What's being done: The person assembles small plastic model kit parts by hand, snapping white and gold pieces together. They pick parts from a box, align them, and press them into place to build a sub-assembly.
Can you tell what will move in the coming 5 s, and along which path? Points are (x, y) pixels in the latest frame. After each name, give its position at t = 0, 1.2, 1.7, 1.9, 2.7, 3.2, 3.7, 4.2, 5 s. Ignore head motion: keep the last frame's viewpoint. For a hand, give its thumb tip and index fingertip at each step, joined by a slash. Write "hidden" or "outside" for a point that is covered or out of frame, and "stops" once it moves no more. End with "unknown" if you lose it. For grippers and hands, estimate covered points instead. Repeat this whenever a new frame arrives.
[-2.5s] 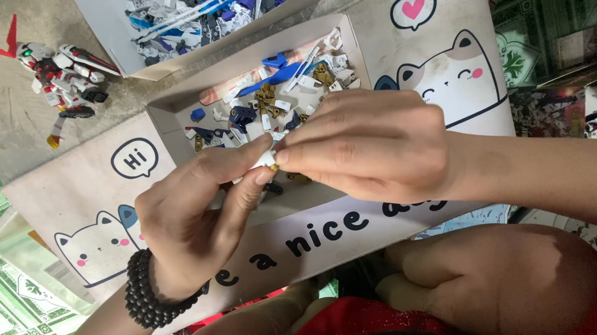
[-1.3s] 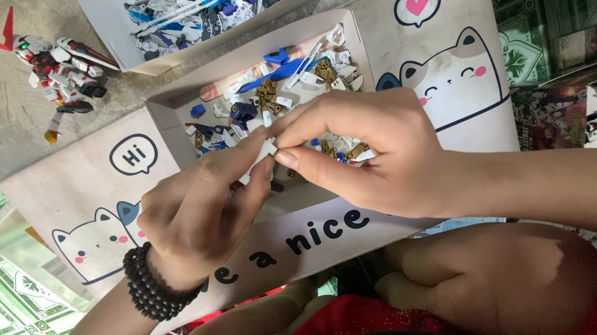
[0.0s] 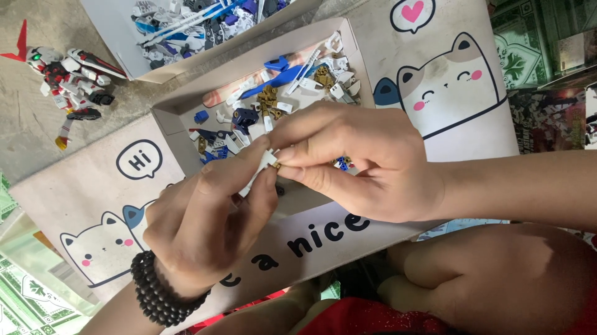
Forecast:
white armor piece with gold joint: (266, 163) (266, 144) (267, 145) (271, 154) (264, 166) (264, 157) (268, 158) (269, 163) (268, 166)
left hand: (266, 165)/(253, 147) (256, 146)/(248, 127) (260, 150)/(249, 132) (269, 167)/(258, 139) (271, 181)/(264, 153) (271, 171)/(259, 146) (270, 170)/(263, 144) (267, 176)/(263, 146) (274, 186)/(277, 158)
right hand: (289, 171)/(295, 166) (298, 154)/(304, 154) (296, 151)/(304, 148) (291, 162)/(307, 141) (297, 172)/(296, 169) (301, 159)/(288, 159) (301, 163)/(291, 162) (304, 162)/(292, 165) (298, 170)/(290, 152)

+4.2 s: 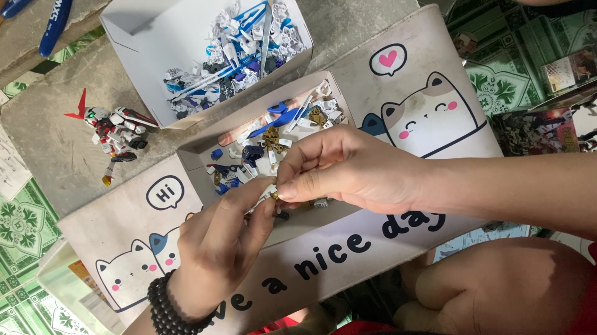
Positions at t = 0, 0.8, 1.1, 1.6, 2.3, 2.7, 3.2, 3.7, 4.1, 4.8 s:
white armor piece with gold joint: (268, 194) (265, 195) (266, 191) (266, 187) (267, 186) (274, 194) (285, 217) (267, 197) (276, 197) (279, 232)
left hand: (268, 204)/(263, 181) (271, 211)/(275, 190) (268, 206)/(275, 183) (267, 201)/(276, 181) (268, 200)/(277, 178) (277, 204)/(280, 180) (290, 228)/(282, 197) (271, 209)/(275, 188) (263, 206)/(279, 191) (267, 227)/(283, 221)
right hand: (293, 192)/(285, 195) (287, 198)/(279, 184) (290, 193)/(278, 186) (288, 189)/(281, 187) (289, 191)/(281, 186) (291, 200)/(281, 188) (304, 220)/(288, 208) (291, 201)/(277, 185) (286, 211)/(265, 185) (277, 239)/(269, 213)

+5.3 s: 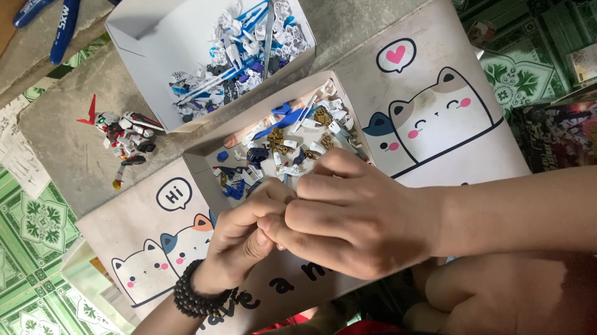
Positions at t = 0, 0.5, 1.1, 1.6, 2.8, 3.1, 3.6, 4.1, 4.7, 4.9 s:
white armor piece with gold joint: (280, 247) (280, 253) (269, 236) (261, 222) (280, 241) (292, 249) (260, 224) (233, 202) (228, 179) (228, 178)
left hand: (274, 232)/(294, 229) (280, 239)/(288, 240) (282, 243)/(284, 246) (270, 229)/(278, 210) (282, 251)/(282, 227) (291, 258)/(289, 234) (288, 251)/(282, 222) (244, 208)/(246, 187) (220, 193)/(232, 173) (217, 191)/(231, 170)
right hand: (286, 229)/(265, 221) (282, 233)/(263, 227) (279, 226)/(268, 235) (279, 235)/(261, 218) (295, 238)/(274, 231) (314, 232)/(307, 247) (305, 227)/(303, 246) (261, 201)/(235, 194) (291, 179)/(292, 168) (288, 177)/(289, 167)

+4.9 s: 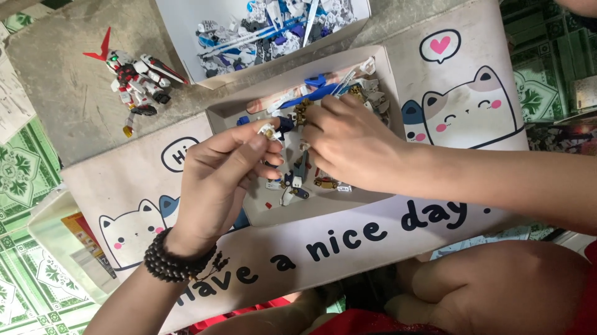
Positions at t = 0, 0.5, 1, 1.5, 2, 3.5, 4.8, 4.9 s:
white armor piece with gold joint: (269, 133) (288, 129) (306, 145) (312, 158) (309, 156) (304, 155) (310, 167) (312, 167)
white armor shell piece: hidden (321, 117) (325, 123) (323, 144) (316, 151) (321, 153) (322, 166) (324, 166)
left hand: (256, 144)/(271, 126) (266, 141)/(285, 116) (293, 152)/(307, 129) (302, 160)/(322, 144) (290, 152)/(319, 140) (303, 171)/(289, 143) (310, 200)/(304, 159) (299, 191)/(305, 157)
right hand: (316, 148)/(318, 138) (336, 132)/(335, 118) (337, 138)/(327, 116) (334, 169)/(331, 139) (328, 160)/(318, 144) (329, 158)/(316, 139) (337, 180)/(324, 145) (337, 180)/(324, 145)

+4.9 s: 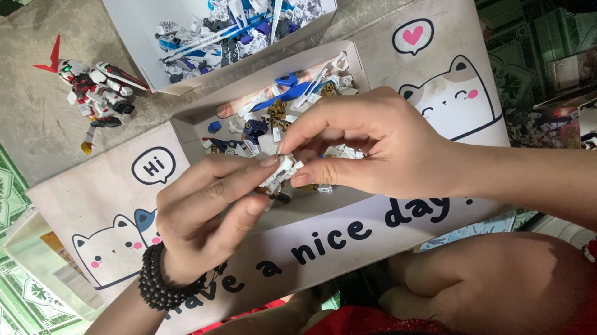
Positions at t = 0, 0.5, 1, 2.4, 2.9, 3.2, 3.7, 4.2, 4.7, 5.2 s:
white armor piece with gold joint: (277, 175) (276, 169) (280, 176) (275, 172) (275, 174) (276, 172) (266, 164) hidden hidden hidden
white armor shell piece: (289, 172) (285, 175) (291, 172) (287, 176) (290, 173) (292, 179) (318, 165) (392, 164) (363, 181) hidden
shallow cardboard box of white, gold and blue parts: (280, 139) (280, 139) (280, 139) (280, 139) (280, 139) (280, 139) (280, 139) (280, 139) (279, 151) (283, 155)
left hand: (266, 200)/(269, 164) (260, 186)/(269, 159) (267, 197)/(272, 174) (264, 196)/(269, 168) (263, 196)/(265, 172) (261, 195)/(266, 171) (254, 179)/(260, 162) (274, 229)/(277, 180) (288, 204)/(271, 155) (256, 167)/(250, 124)
right hand: (303, 186)/(286, 151) (303, 180)/(286, 145) (303, 186)/(285, 159) (302, 186)/(284, 152) (304, 180)/(287, 159) (311, 185)/(284, 153) (322, 170)/(322, 169) (413, 175)/(403, 164) (385, 195)/(374, 191) (333, 182)/(322, 184)

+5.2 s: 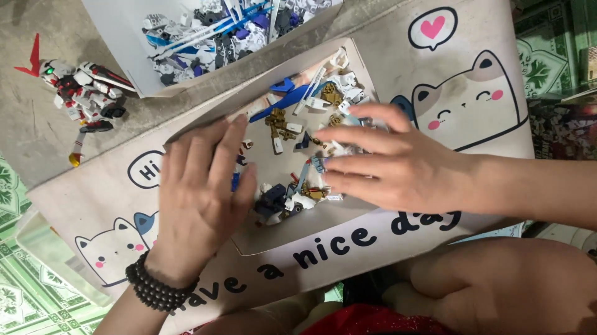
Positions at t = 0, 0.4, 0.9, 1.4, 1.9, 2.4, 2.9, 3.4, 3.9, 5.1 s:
gold frame part: (277, 121) (277, 121) (277, 121) (277, 121) (264, 161) (278, 167) (264, 140) (217, 147) (208, 160) (246, 154)
left hand: (250, 161)/(242, 114) (280, 176)/(277, 135) (287, 187)/(280, 131) (261, 163)/(261, 127) (259, 161)/(266, 139) (267, 171)/(285, 152) (244, 146)/(253, 114) (214, 161)/(217, 125) (196, 171)/(215, 139) (243, 158)/(249, 135)
right hand: (334, 177)/(322, 180) (335, 180)/(328, 158) (358, 213)/(354, 191) (354, 208)/(335, 181) (369, 192)/(353, 181) (299, 161)/(278, 149) (291, 140)/(282, 131) (326, 169)/(329, 174) (349, 159)/(340, 157) (317, 159)/(310, 156)

